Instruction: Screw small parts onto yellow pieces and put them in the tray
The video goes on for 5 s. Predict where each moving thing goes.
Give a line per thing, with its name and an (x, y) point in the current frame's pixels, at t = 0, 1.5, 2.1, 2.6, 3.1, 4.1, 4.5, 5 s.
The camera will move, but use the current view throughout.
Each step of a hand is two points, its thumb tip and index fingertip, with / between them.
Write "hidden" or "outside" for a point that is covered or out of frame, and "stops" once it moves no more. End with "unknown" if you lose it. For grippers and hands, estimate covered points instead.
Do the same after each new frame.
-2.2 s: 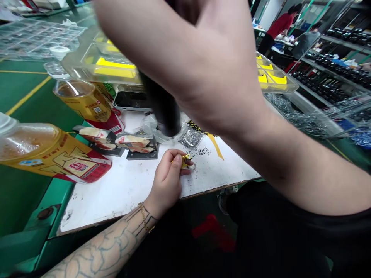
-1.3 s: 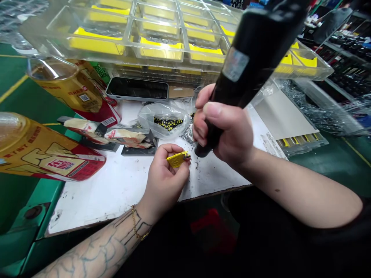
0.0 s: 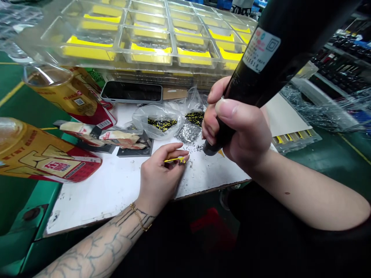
flat yellow plastic piece: (175, 160) (183, 173) (183, 175) (185, 165) stops
left hand: (187, 158)/(182, 145) (197, 172)/(192, 156) (196, 171)/(191, 157) (185, 157)/(193, 162) (199, 170)/(193, 166) (195, 167)/(195, 157) (195, 169)/(194, 164) (195, 168)/(193, 163)

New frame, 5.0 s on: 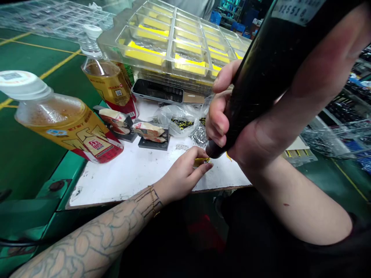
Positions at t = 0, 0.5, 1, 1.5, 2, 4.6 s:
black electric screwdriver: (270, 66) (268, 75) (267, 76) (262, 83) (264, 84) (250, 87)
flat yellow plastic piece: (201, 161) (201, 161) (202, 160) (201, 160) (202, 159) (207, 177)
left hand: (212, 164)/(209, 160) (212, 163)/(207, 162) (212, 164)/(207, 162) (212, 162)/(208, 159) (213, 163)/(207, 162) (209, 182)/(211, 180)

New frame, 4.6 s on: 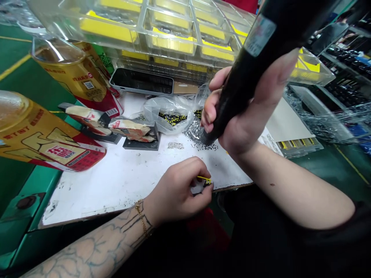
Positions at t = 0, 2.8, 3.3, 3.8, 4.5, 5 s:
black electric screwdriver: (255, 58) hidden hidden hidden (275, 37) (269, 39)
flat yellow plastic piece: (203, 180) (192, 163) stops
left hand: (206, 186)/(209, 184) (204, 166)/(195, 167) (204, 166)/(198, 165) (206, 166)/(201, 157) (205, 164)/(197, 161) (204, 164)/(196, 160)

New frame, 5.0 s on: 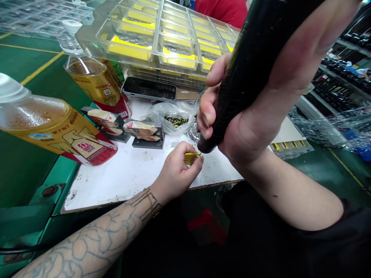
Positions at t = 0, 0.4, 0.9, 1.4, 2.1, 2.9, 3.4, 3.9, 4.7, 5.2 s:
black electric screwdriver: (252, 62) (248, 45) (112, 11) stops
flat yellow plastic piece: (191, 158) (192, 154) (192, 161) (192, 165) (202, 158) (199, 158) (199, 158) (197, 157) (187, 151) (186, 148)
left hand: (203, 159)/(196, 157) (195, 153)/(192, 155) (190, 147)/(187, 150) (193, 150)/(193, 141) (204, 163)/(208, 160) (200, 162)/(204, 159) (200, 161)/(204, 160) (200, 160)/(202, 158) (197, 150)/(197, 151) (199, 146)/(194, 145)

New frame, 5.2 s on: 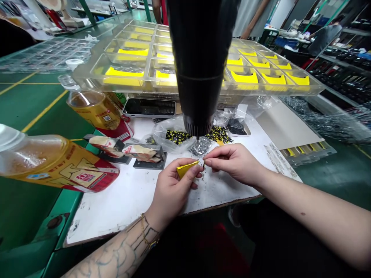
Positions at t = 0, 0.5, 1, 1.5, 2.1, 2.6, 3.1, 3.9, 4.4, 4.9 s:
flat yellow plastic piece: (187, 168) (190, 173) (194, 176) (194, 176) (196, 176) (196, 179) (201, 185) (200, 183) (201, 184) (196, 183)
small black and yellow part: (204, 161) (201, 167) (207, 164) (206, 169) (207, 168) (205, 172) (210, 181) hidden hidden hidden
left hand: (200, 166)/(196, 163) (205, 173)/(198, 165) (204, 175)/(203, 177) (202, 176)/(206, 175) (202, 177)/(207, 175) (202, 179)/(204, 181) (208, 185)/(205, 187) (210, 185)/(204, 174) (210, 186)/(207, 170) (205, 182)/(207, 166)
right hand: (205, 164)/(202, 162) (204, 171)/(200, 166) (208, 161)/(208, 165) (206, 168)/(208, 170) (206, 164)/(207, 170) (205, 169)/(206, 174) (209, 181)/(217, 185) (202, 174)/(213, 186) (203, 176)/(211, 186) (201, 170)/(203, 183)

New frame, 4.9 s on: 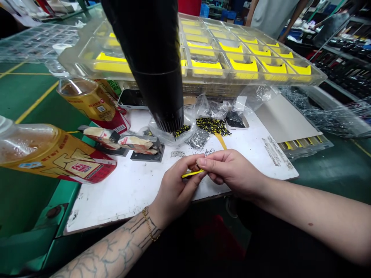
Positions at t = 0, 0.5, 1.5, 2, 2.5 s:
black electric screwdriver: (151, 54) (151, 54) (151, 54) (204, 62) (258, 70)
flat yellow plastic piece: (192, 174) (193, 172) (192, 167) (189, 162) (190, 164)
left hand: (201, 173)/(203, 157) (204, 173)/(205, 157) (203, 168)/(197, 151) (187, 158)/(189, 151) (186, 157)/(187, 150)
right hand: (197, 161)/(200, 174) (198, 162)/(205, 175) (206, 142)/(205, 151) unknown

